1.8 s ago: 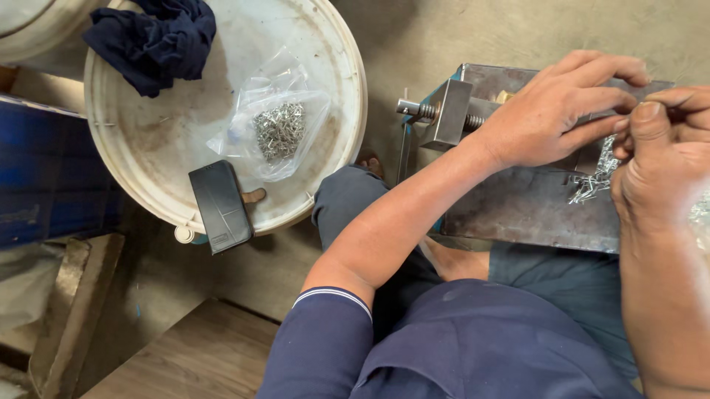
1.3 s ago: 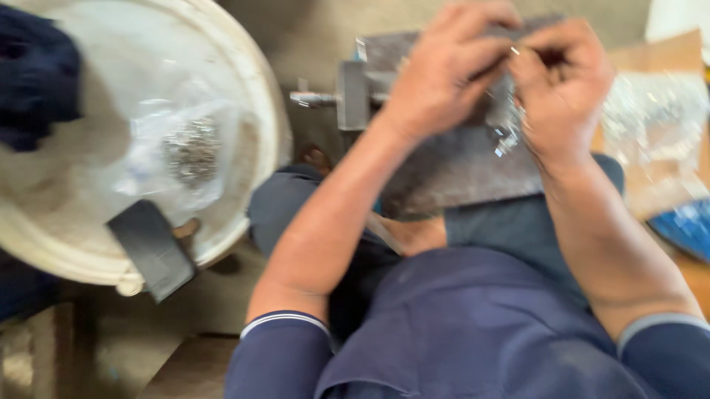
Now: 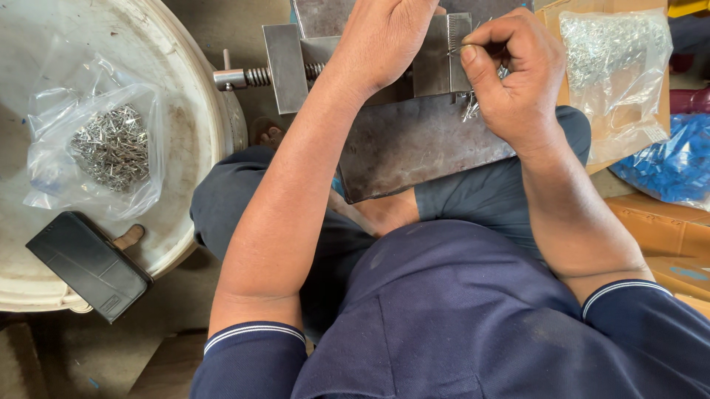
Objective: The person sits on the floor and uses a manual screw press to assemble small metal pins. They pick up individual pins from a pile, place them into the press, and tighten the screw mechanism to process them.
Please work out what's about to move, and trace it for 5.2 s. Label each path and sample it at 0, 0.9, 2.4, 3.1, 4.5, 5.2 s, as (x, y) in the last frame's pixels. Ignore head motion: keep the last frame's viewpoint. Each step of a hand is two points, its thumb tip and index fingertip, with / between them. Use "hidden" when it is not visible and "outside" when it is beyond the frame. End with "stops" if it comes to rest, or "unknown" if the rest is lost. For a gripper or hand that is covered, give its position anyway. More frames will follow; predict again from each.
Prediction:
left hand: outside/(433, 1) outside/(437, 4) (404, 34)/(397, 40) (442, 161)/(434, 143) (426, 139)/(421, 131) (434, 147)/(420, 128)
right hand: (470, 48)/(477, 50) (471, 49)/(478, 51) (491, 110)/(493, 105) (462, 131)/(482, 117) (447, 140)/(448, 136) (452, 155)/(451, 142)

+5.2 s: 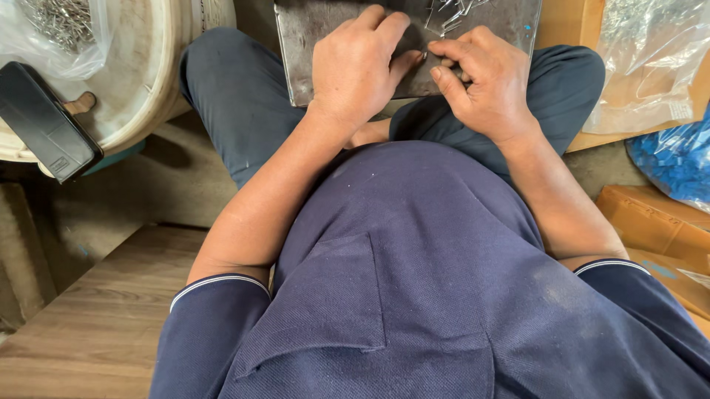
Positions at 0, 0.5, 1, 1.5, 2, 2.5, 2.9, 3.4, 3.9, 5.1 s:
small metal pin: (426, 53) (427, 50) (427, 47) outside hidden hidden hidden hidden hidden hidden
small metal pin: hidden hidden hidden hidden hidden hidden (430, 25) (434, 21) (438, 16) outside
left hand: (416, 56)/(401, 27) (420, 60)/(397, 42) (420, 58)/(416, 51) (429, 34)/(423, 8) (421, 38)/(416, 1) (417, 29)/(412, 15) (411, 26)/(409, 15) (411, 25)/(409, 12) (425, 47)/(423, 16) (423, 34)/(418, 4)
right hand: (436, 71)/(436, 51) (432, 60)/(438, 59) (431, 49)/(435, 42) outside outside (442, 38)/(445, 29) (428, 55)/(430, 44) (428, 40)/(431, 25) (450, 18)/(450, 16) outside

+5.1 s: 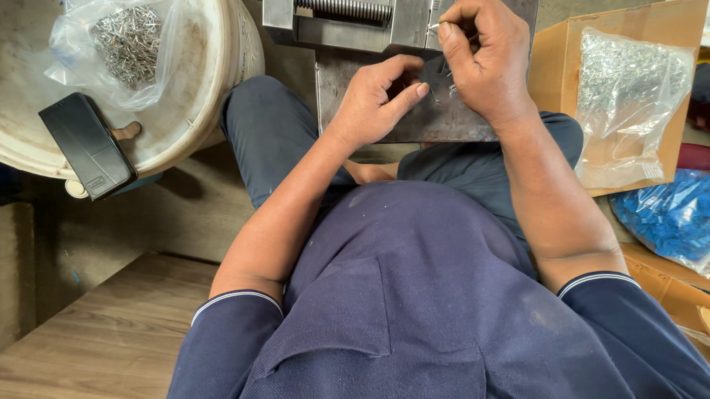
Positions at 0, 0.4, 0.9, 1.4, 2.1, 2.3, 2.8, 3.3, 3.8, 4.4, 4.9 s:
small metal pin: (434, 98) (434, 98) (431, 92) (432, 88) (437, 21) (435, 25) hidden hidden hidden hidden hidden
small metal pin: hidden hidden hidden hidden hidden hidden hidden hidden (430, 85) (443, 57) (436, 24)
left hand: (426, 89)/(422, 66) (420, 86)/(417, 70) (418, 85)/(419, 69) (427, 92)/(418, 91) (425, 90)/(420, 78) (425, 91)/(420, 79) (422, 90)/(419, 77) (422, 89)/(418, 77) (427, 93)/(428, 83) (427, 95)/(424, 78) (426, 92)/(421, 82)
right hand: (448, 25)/(451, 26) (463, 61)/(465, 57) (438, 103)/(441, 103) (438, 88)/(439, 89) (449, 22)/(451, 23) (449, 27)/(449, 26) (464, 66)/(461, 59) (444, 86)/(446, 79) (438, 84)/(440, 90) (455, 53)/(461, 56) (445, 26)/(450, 26)

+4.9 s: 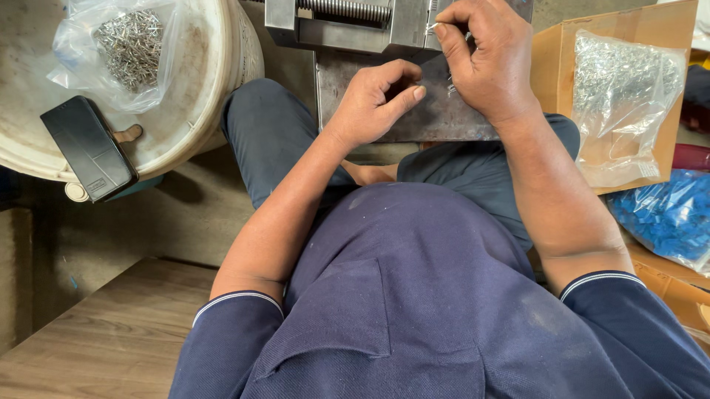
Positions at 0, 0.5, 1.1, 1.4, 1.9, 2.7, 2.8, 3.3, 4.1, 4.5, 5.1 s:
small metal pin: hidden hidden hidden hidden hidden hidden hidden (432, 96) (435, 43) (427, 35) hidden
left hand: (423, 92)/(418, 82) (424, 91)/(418, 81) (420, 90)/(415, 82) (419, 92)/(415, 83) (421, 93)/(414, 84) (420, 92)/(414, 83) (420, 92)/(414, 85) (421, 101)/(421, 77) (423, 94)/(422, 70) (422, 92)/(421, 66) (419, 92)/(415, 76)
right hand: (441, 27)/(447, 27) (470, 42)/(470, 31) (450, 97)/(453, 88) (450, 94)/(454, 93) (457, 96)/(457, 90) (459, 104)/(459, 96) (452, 103)/(455, 98) (448, 96)/(448, 98) (451, 46)/(455, 47) (438, 39)/(441, 36) (456, 101)/(458, 98)

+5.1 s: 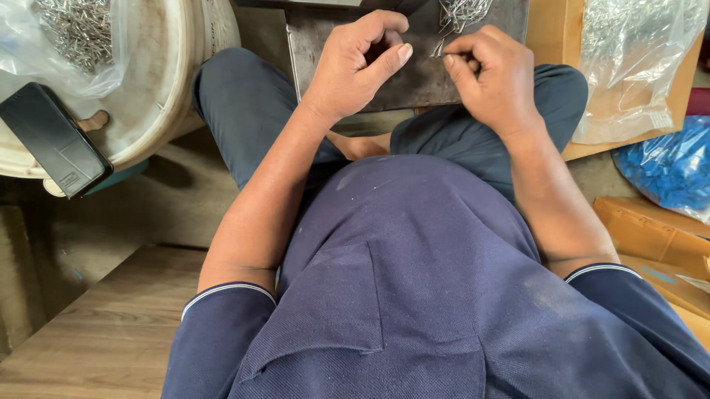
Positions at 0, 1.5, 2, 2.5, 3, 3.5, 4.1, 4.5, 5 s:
small metal pin: (440, 48) outside outside outside hidden hidden hidden hidden hidden
small metal pin: (434, 50) (434, 50) (434, 50) (434, 50) (434, 50) (428, 48) (422, 46) (415, 44) outside
left hand: (408, 50)/(403, 32) (417, 56)/(412, 40) (416, 54)/(411, 42) (418, 56)/(411, 44) (417, 53)/(412, 41) (413, 51)/(409, 43) (416, 52)/(419, 44) (412, 49)/(408, 56) (413, 50)/(408, 43)
right hand: (453, 59)/(454, 55) outside outside outside outside (428, 57)/(426, 49) (429, 36)/(431, 43) (420, 46)/(425, 39) outside

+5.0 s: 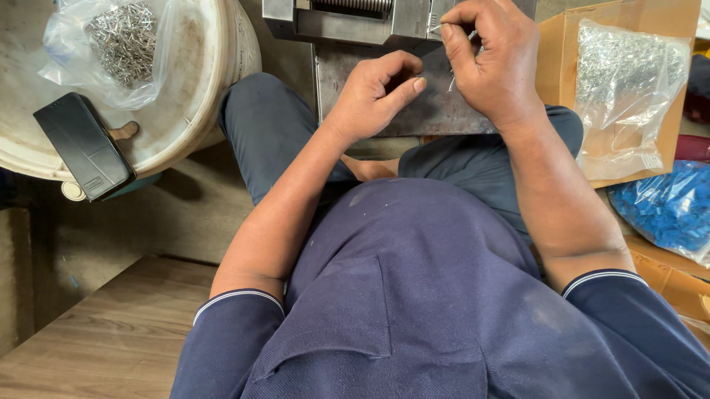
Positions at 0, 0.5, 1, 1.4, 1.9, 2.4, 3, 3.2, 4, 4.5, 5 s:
small metal pin: (451, 84) (451, 84) (451, 84) (451, 84) (451, 84) (451, 84) (451, 84) (451, 84) (427, 82) (438, 24) hidden
right hand: (454, 30)/(453, 27) (455, 28)/(452, 26) (449, 32)/(450, 35) (452, 26)/(450, 25) (449, 25)/(449, 21) (444, 25)/(443, 22) (465, 83)/(465, 81) (454, 98)/(457, 94) (432, 87)/(435, 82) (451, 28)/(450, 24) (475, 21)/(476, 17)

